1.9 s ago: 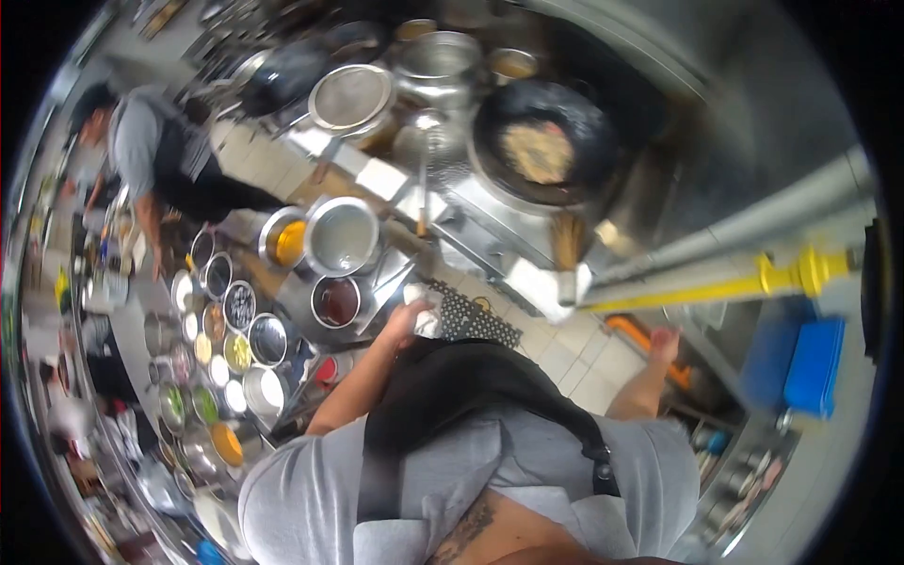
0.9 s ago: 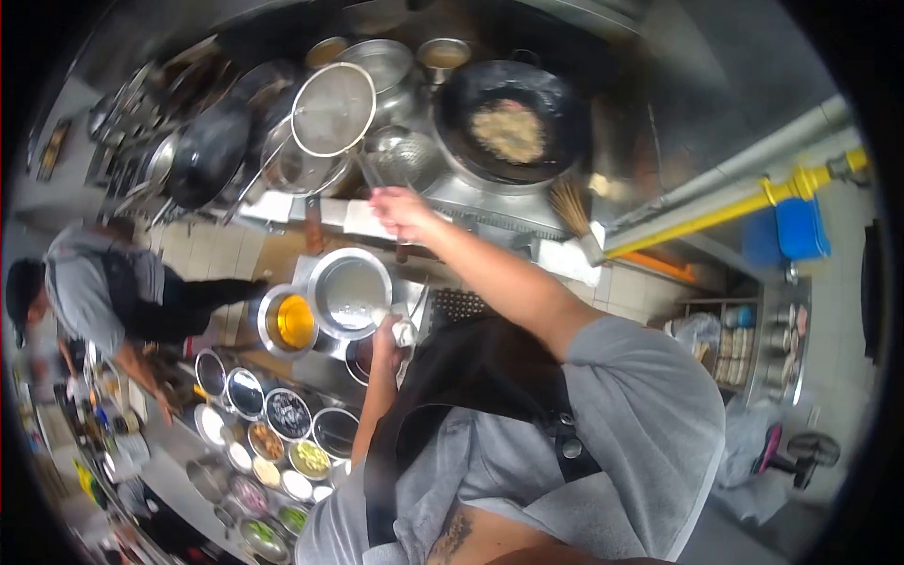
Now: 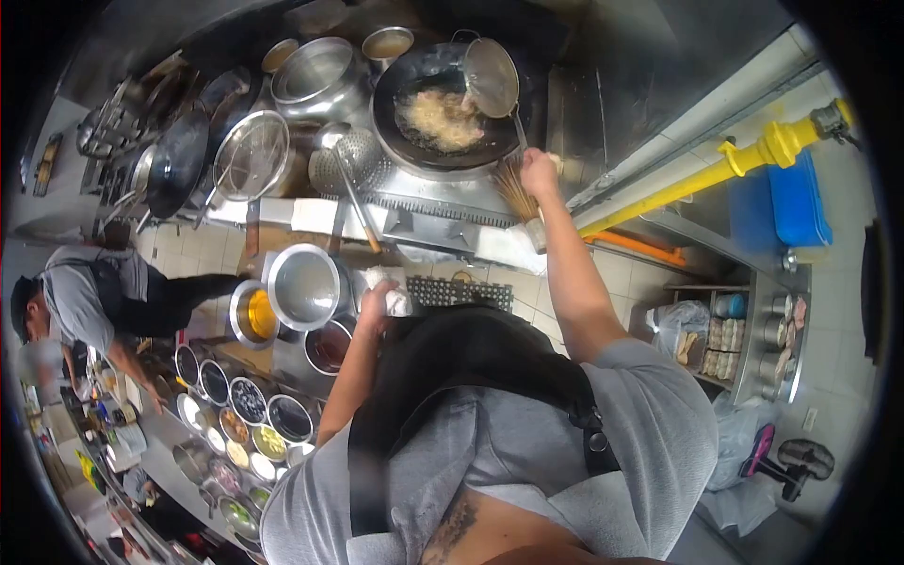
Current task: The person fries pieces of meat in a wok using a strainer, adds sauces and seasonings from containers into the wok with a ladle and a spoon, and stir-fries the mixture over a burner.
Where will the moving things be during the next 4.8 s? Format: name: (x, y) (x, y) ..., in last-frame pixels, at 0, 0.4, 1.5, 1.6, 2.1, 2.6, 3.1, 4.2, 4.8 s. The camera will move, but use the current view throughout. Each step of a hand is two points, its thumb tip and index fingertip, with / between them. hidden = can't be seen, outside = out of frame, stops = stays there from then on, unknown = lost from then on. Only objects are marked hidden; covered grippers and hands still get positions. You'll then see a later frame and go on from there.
white cloth: (390, 295) (398, 306) (369, 294) (368, 283) (344, 251) (316, 270) (315, 281) (357, 299) (362, 298)
fine mesh skimmer: (490, 78) (462, 80) (461, 88) (447, 80) (445, 73) (509, 74) (463, 82) (475, 87) (438, 86)
long steel ladle: (347, 177) (347, 177) (347, 177) (347, 177) (338, 177) (327, 182) (326, 179) stops
meat pieces: (441, 119) (439, 121) (399, 131) (396, 133) (383, 137) (383, 137) (383, 137) (423, 125) (434, 128)
left hand: (390, 284)/(398, 286) (398, 297)/(401, 294) (368, 287)/(373, 287) (368, 274)/(374, 273) (342, 247)/(351, 241) (312, 262)/(320, 262) (315, 275)/(321, 274) (357, 295)/(361, 298) (362, 297)/(364, 297)
right hand: (526, 159)/(525, 157) (511, 166)/(510, 162) (488, 169)/(488, 163) (481, 165)/(481, 157) (474, 156)/(473, 151) (530, 162)/(532, 154) (501, 176)/(498, 169) (500, 164)/(497, 162) (498, 157)/(493, 149)

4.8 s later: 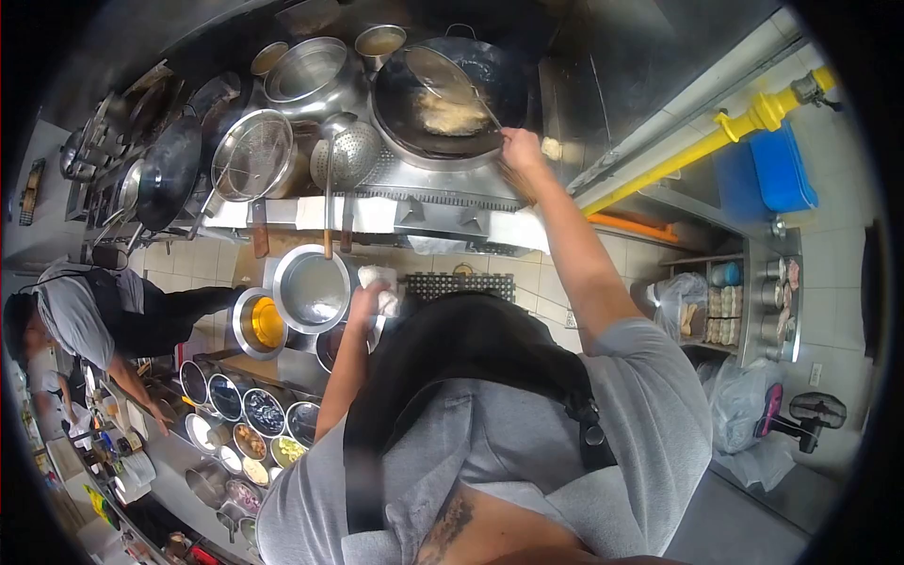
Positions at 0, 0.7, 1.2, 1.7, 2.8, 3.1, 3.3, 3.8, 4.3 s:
white cloth: (380, 290) (379, 289) (377, 285) (384, 288) (383, 292) (333, 297) (304, 303) (275, 304) (236, 260)
fine mesh skimmer: (439, 76) (447, 80) (484, 72) (463, 65) (445, 96) (499, 62) (479, 81) (441, 83) (476, 83)
left hand: (380, 288)/(381, 290) (380, 283)/(383, 289) (380, 280)/(386, 284) (384, 284)/(389, 282) (385, 286)/(390, 288) (333, 286)/(340, 282) (292, 292)/(305, 283) (264, 299)/(275, 281) (227, 257)/(240, 243)
right hand: (508, 140)/(502, 133) (513, 144)/(508, 136) (524, 143)/(521, 138) (520, 151)/(516, 147) (513, 175)/(510, 171) (536, 147)/(537, 140) (511, 149)/(506, 147) (503, 131)/(503, 124) (524, 148)/(521, 147)

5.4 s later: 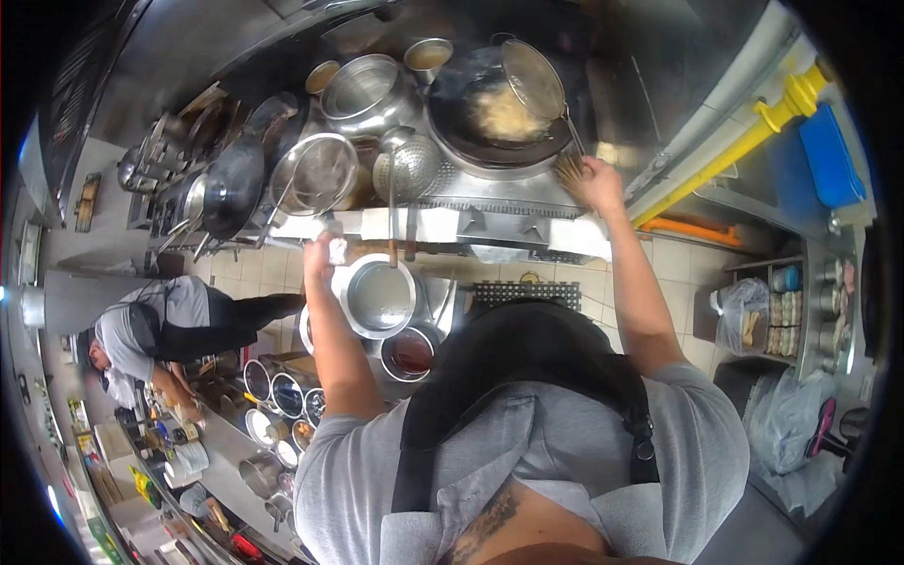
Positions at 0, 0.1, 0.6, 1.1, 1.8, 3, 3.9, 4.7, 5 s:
white cloth: (332, 247) (334, 245) (386, 189) (402, 205) (397, 208) (417, 210) (420, 184) (442, 135) (466, 143)
fine mesh skimmer: (533, 79) (552, 72) (516, 91) (501, 98) (526, 78) (502, 96) (522, 82) (550, 75) (536, 81)
large wire strainer with wooden handle: (314, 174) (313, 168) (381, 107) (391, 110) (391, 117) (412, 122) (415, 108) (447, 83) (484, 91)
left hand: (331, 237)/(335, 238) (333, 237)/(335, 233) (395, 192)/(389, 189) (413, 207)/(406, 199) (407, 213)/(400, 205) (424, 213)/(413, 207) (431, 194)/(411, 189) (443, 146)/(431, 142) (465, 157)/(451, 149)
right hand: (586, 169)/(585, 160) (598, 165)/(597, 157) (562, 161)/(558, 161) (573, 184)/(568, 174) (580, 162)/(574, 156) (555, 164)/(552, 157) (573, 167)/(569, 163) (592, 150)/(587, 150) (586, 157)/(580, 153)

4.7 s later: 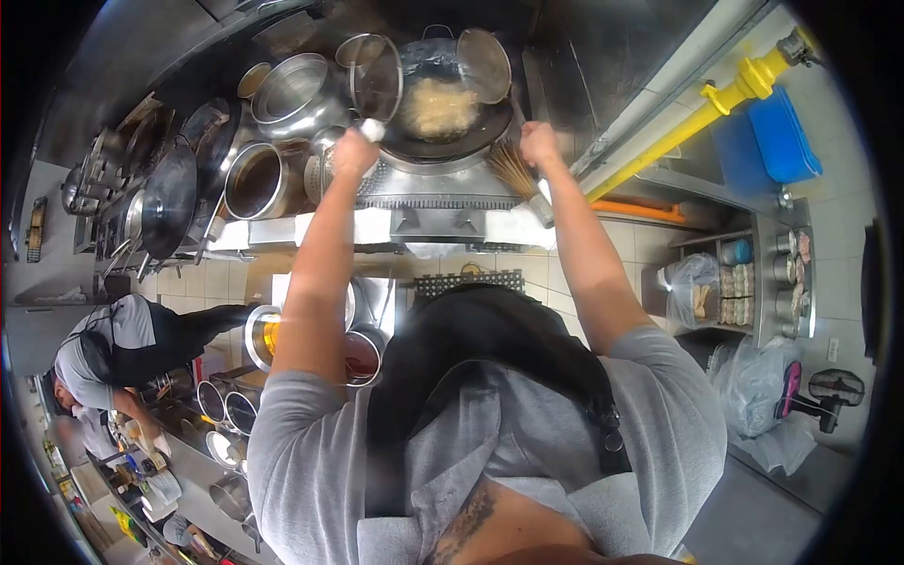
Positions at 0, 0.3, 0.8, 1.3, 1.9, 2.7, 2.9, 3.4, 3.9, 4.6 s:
white cloth: (370, 133) (395, 140) (389, 130) (382, 117) (396, 129) (404, 106) (387, 112) (289, 206) (257, 243) (242, 288)
fine mesh skimmer: (483, 65) (467, 72) (475, 71) (479, 68) (441, 125) (449, 102) (451, 99) (367, 109) (336, 131) (239, 176)
large wire strainer with wooden handle: (376, 79) (413, 85) (394, 79) (403, 72) (416, 78) (417, 61) (408, 52) (277, 118) (242, 178) (248, 183)
meat pieces: (439, 109) (430, 119) (439, 114) (439, 114) (442, 122) (438, 98) (437, 99) (357, 115) (339, 178) (339, 178)
left hand: (371, 144)/(359, 141) (394, 155)/(380, 147) (384, 143)/(371, 138) (372, 127)/(366, 120) (386, 143)/(377, 135) (388, 112)/(381, 107) (375, 123)/(365, 113) (300, 215)/(278, 212) (261, 243)/(262, 243) (237, 286)/(243, 282)
right hand: (527, 139)/(522, 139) (520, 147)/(514, 142) (532, 131)/(528, 134) (533, 128)/(529, 130) (474, 180)/(471, 179) (484, 150)/(486, 154) (499, 152)/(499, 155) (444, 168)/(439, 166) (408, 199)/(405, 188) (284, 216)/(293, 231)

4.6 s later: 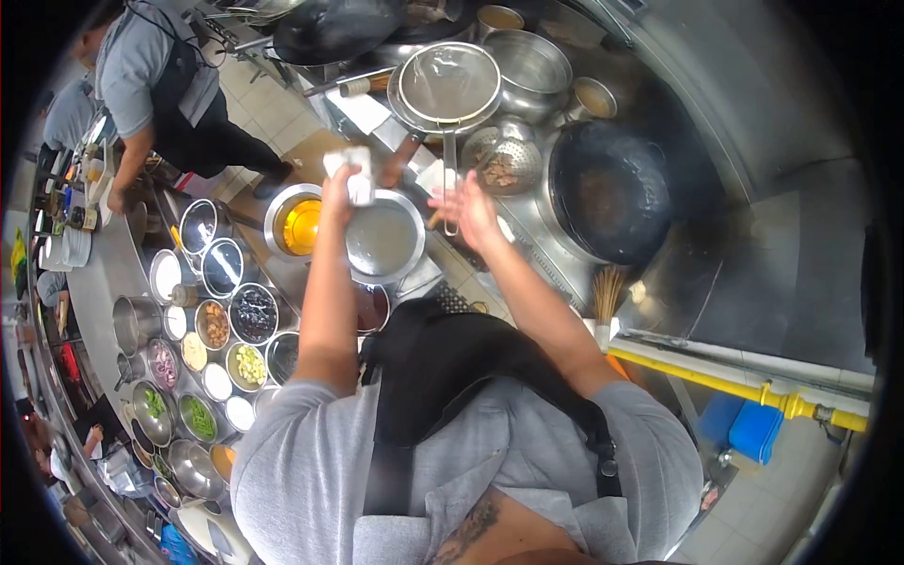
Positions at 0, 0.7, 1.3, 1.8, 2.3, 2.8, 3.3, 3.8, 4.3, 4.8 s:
white cloth: (353, 174) (384, 295) (558, 256) (567, 237) (573, 240) (576, 244) (586, 268) (585, 249) (566, 184) (571, 147)
long steel ladle: (487, 153) (500, 147) (687, 219) (693, 306) (657, 263) (666, 262) (686, 279) (693, 220) (654, 127) (635, 69)
black wok: (609, 194) (609, 194) (609, 194) (604, 191) (608, 197) (607, 197) (614, 202) (594, 159) (547, 107) (549, 86)
left hand: (353, 169)/(357, 168) (399, 290)/(394, 280) (568, 236)/(569, 244) (576, 231)/(579, 237) (581, 231)/(586, 241) (583, 234)/(585, 235) (592, 255)/(598, 255) (586, 230)/(597, 228) (562, 166)/(576, 170) (568, 134)/(580, 135)
right hand: (475, 173)/(452, 183) (445, 170)/(443, 179) (623, 305)/(621, 306) (677, 376)/(683, 364) (665, 319)/(665, 312) (629, 325)/(635, 325) (663, 367)/(672, 360) (706, 322)/(715, 304) (713, 216)/(715, 198) (727, 130)/(727, 104)

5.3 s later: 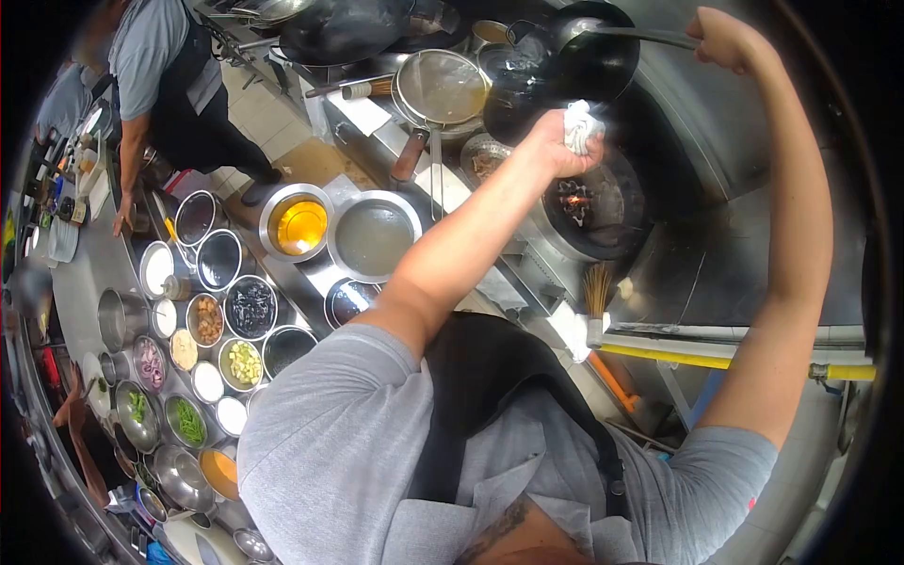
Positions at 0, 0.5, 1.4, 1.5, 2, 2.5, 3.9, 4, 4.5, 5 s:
white cloth: (579, 127) (593, 177) (558, 233) (565, 235) (474, 229) (474, 254) (442, 453) (447, 452) (460, 439) (480, 432)
long steel ladle: (621, 32) (662, 98) (689, 258) (698, 247) (632, 245) (610, 272) (426, 278) (431, 277) (446, 263) (515, 244)
perforated steel skimmer: (486, 158) (486, 158) (486, 158) (486, 158) (487, 167) (498, 174) (403, 356) (406, 354) (414, 337) (440, 313)
black wok: (559, 73) (584, 97) (605, 198) stops
meat pieces: (486, 165) (486, 165) (486, 165) (486, 165) (488, 171) (494, 179) (406, 362) (408, 361) (419, 345) (446, 319)
left hand: (582, 117)/(599, 123) (595, 159)/(605, 164) (567, 225)/(569, 231) (574, 225)/(574, 232) (482, 227)/(463, 218) (484, 255)/(480, 253) (452, 452)/(447, 446) (457, 450)/(452, 445) (468, 437)/(464, 433) (490, 429)/(484, 420)
right hand: (706, 56)/(703, 43) (728, 165)/(729, 152) (664, 337)/(656, 332) (678, 322)/(666, 315) (619, 317)/(616, 322) (613, 372)/(596, 378) (449, 299)/(456, 311) (454, 299)/(462, 312) (463, 288)/(469, 302) (547, 284)/(541, 301)

